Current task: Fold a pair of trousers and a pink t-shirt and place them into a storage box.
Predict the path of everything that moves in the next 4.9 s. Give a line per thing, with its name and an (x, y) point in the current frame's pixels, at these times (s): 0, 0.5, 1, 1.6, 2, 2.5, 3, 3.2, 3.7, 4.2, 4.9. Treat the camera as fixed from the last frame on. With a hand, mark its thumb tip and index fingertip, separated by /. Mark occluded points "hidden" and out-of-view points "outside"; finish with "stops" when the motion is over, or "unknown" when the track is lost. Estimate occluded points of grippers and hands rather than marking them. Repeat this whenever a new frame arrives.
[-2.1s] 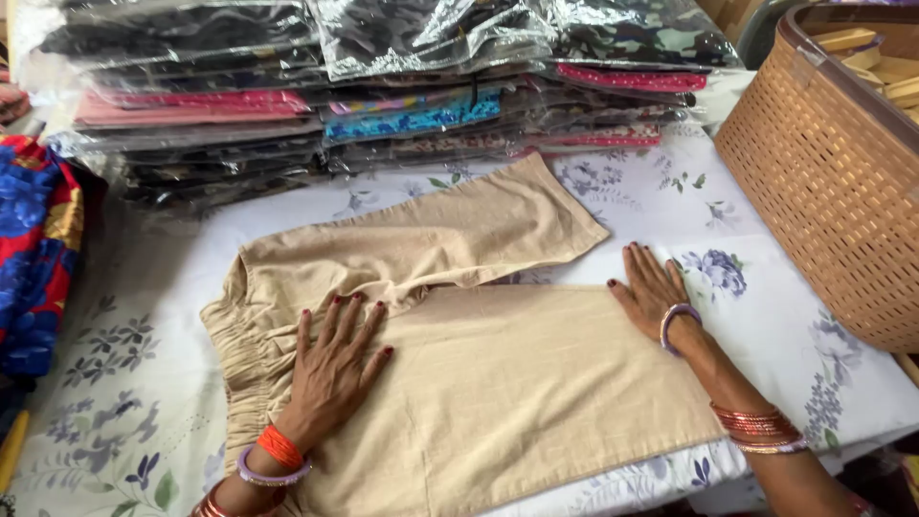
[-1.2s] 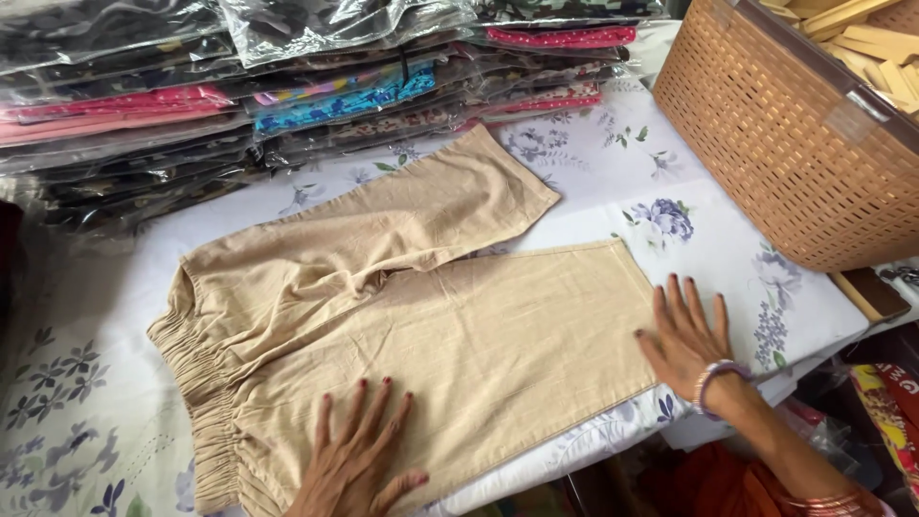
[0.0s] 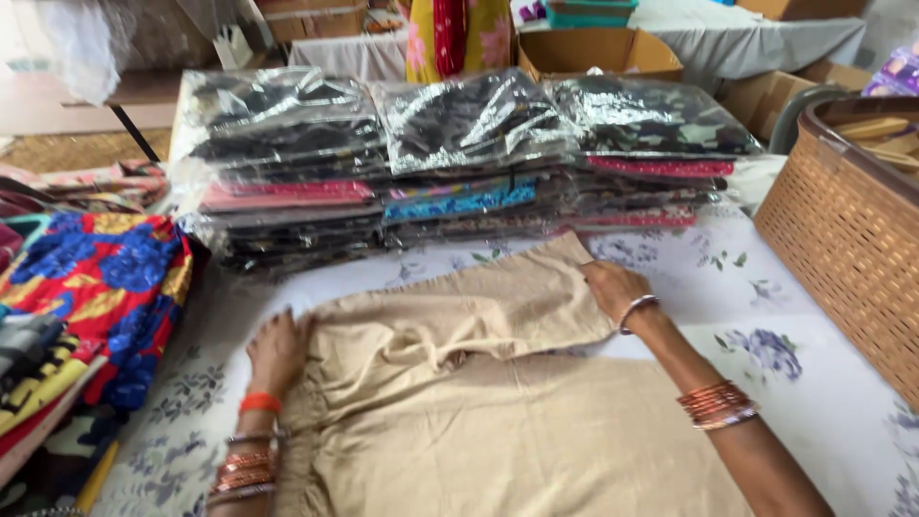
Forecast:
beige trousers: (481, 388) (474, 381) (463, 393) (505, 483) (496, 487) (524, 487) (526, 474) (516, 477) stops
left hand: (313, 321)/(294, 310) (319, 328)/(300, 330) (282, 323)/(274, 329) outside outside (466, 370)/(448, 366) (462, 363)/(466, 353) (476, 370)/(481, 342) (534, 505)/(538, 435) outside (445, 493)/(435, 433)
right hand: (587, 278)/(579, 267) (562, 264)/(540, 245) (604, 227)/(598, 213) (809, 509)/(756, 468) outside/(757, 488) (711, 387)/(700, 356) (687, 374)/(682, 351) (665, 374)/(670, 339) (665, 384)/(684, 348) (544, 512)/(545, 428) (542, 513)/(540, 432)

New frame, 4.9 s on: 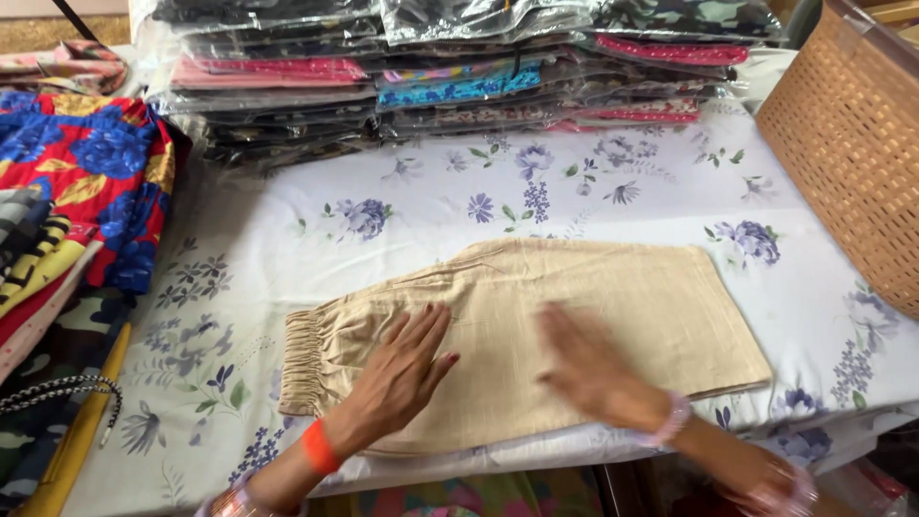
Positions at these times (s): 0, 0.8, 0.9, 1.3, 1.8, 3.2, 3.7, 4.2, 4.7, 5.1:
left hand: (453, 357)/(443, 308) (401, 341)/(381, 288) (414, 350)/(401, 291) (423, 473)/(432, 397) (355, 451)/(376, 426) (355, 263)/(351, 261) (467, 401)/(469, 353) (464, 376)/(455, 372) (494, 310)/(490, 264) (395, 272)/(376, 235)
right hand: (540, 379)/(542, 311) (701, 279)/(737, 247) (652, 293)/(687, 248) (553, 395)/(555, 335) (671, 385)/(687, 325) (689, 245)/(695, 244) (710, 318)/(735, 266) (718, 324)/(738, 280) (529, 287)/(530, 248) (666, 249)/(691, 222)

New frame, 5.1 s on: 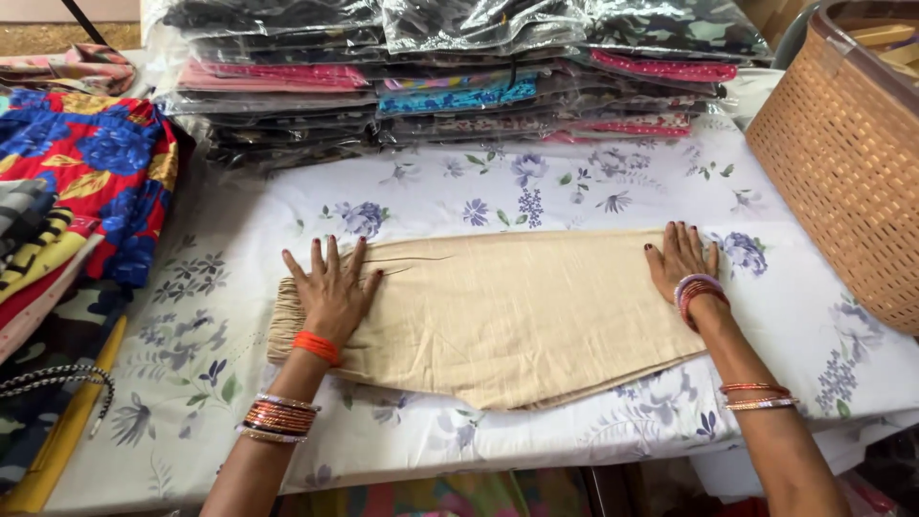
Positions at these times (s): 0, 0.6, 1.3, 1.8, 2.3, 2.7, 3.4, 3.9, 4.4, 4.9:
beige trousers: (495, 316) (495, 316) (495, 316) (495, 316) (495, 316) (495, 316) (495, 316) (493, 323) (497, 337) (474, 350)
left hand: (382, 272)/(363, 236) (470, 415)/(459, 348) (424, 299)/(407, 253) (364, 299)/(344, 257) (502, 394)/(478, 327) (415, 414)/(395, 348) (453, 391)/(450, 345) (463, 353)/(470, 324) (484, 287)/(495, 273) (474, 277)/(479, 274)
right hand: (650, 249)/(674, 223) (548, 365)/(559, 306) (470, 328)/(470, 275) (671, 255)/(690, 231) (479, 371)/(474, 319) (686, 308)/(722, 276) (675, 309)/(713, 310) (672, 310)/(710, 293) (680, 266)/(678, 255) (656, 224)/(643, 197)

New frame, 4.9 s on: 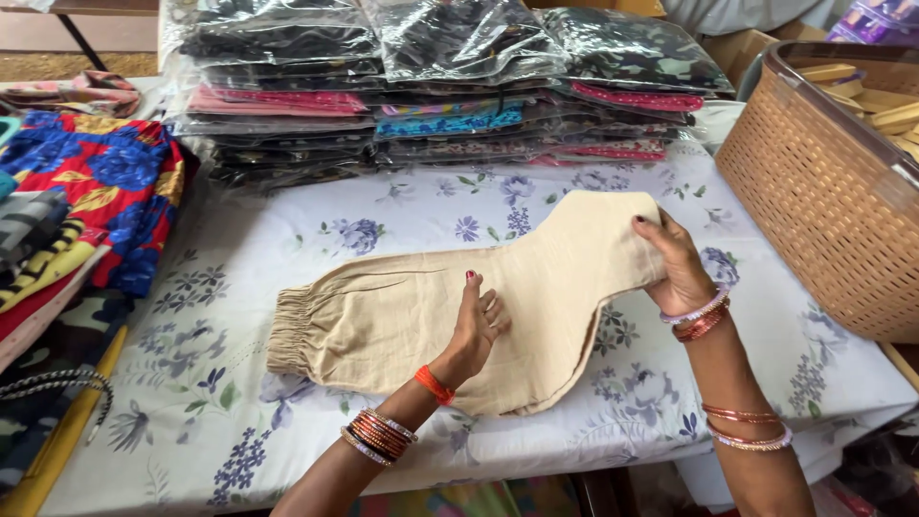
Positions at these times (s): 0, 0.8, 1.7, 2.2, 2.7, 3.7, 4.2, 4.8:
beige trousers: (481, 319) (418, 328) (409, 326) (420, 325) (414, 330) (429, 329) (421, 331) (421, 329)
left hand: (473, 279)/(476, 280) (268, 363)/(307, 340) (344, 291)/(321, 269) (368, 288)/(330, 271) (328, 287)/(331, 261) (430, 276)/(411, 242) (380, 280)/(354, 247) (401, 299)/(388, 259)
right hand: (639, 223)/(627, 201) (379, 300)/(375, 278) (464, 271)/(461, 249) (469, 307)/(468, 260) (464, 314)/(457, 272) (507, 243)/(490, 220) (502, 253)/(494, 252) (460, 280)/(477, 241)

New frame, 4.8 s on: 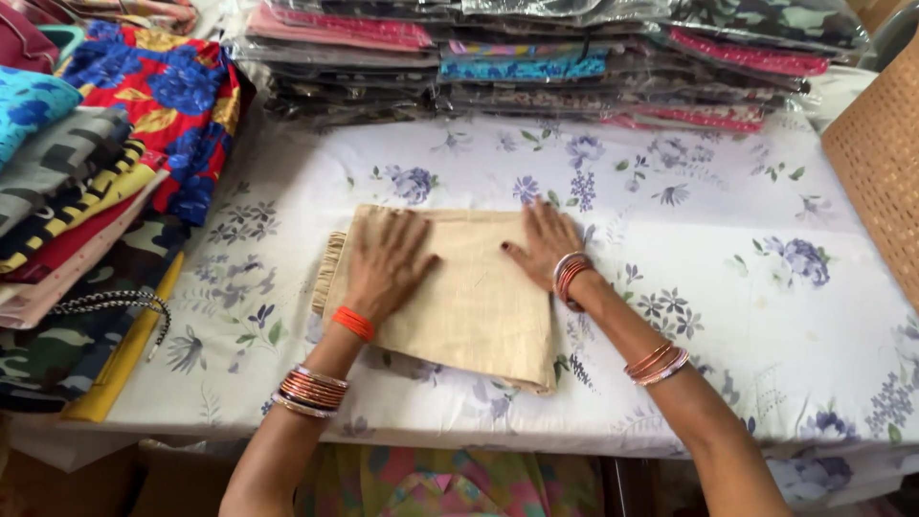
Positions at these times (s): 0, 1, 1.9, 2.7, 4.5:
beige trousers: (452, 294) (452, 294) (473, 284) outside outside
left hand: (437, 259)/(427, 216) (414, 246)/(400, 208) (378, 276)/(331, 251) outside outside
right hand: (500, 245)/(522, 204) (525, 449)/(508, 377) (541, 302)/(547, 246) (138, 104)/(123, 36) unknown

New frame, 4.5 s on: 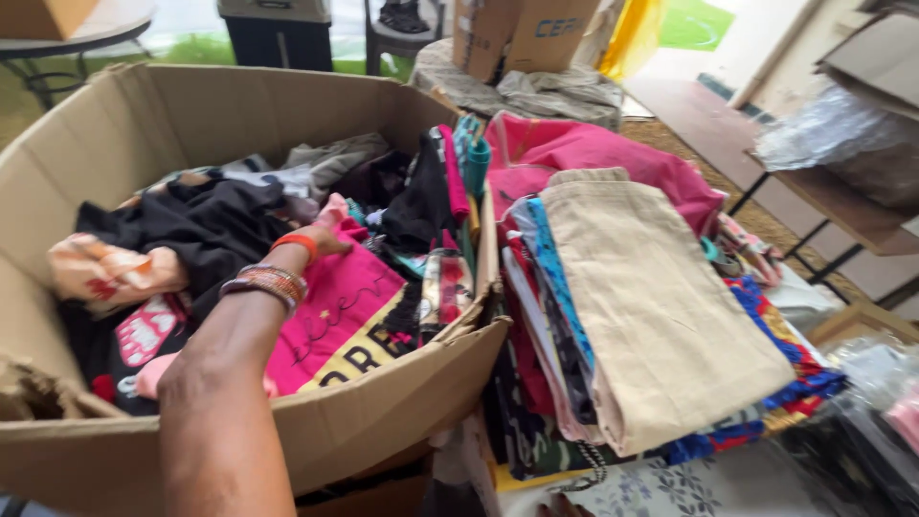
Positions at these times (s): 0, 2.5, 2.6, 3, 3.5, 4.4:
pink printed t-shirt: (333, 313) hidden outside outside outside outside

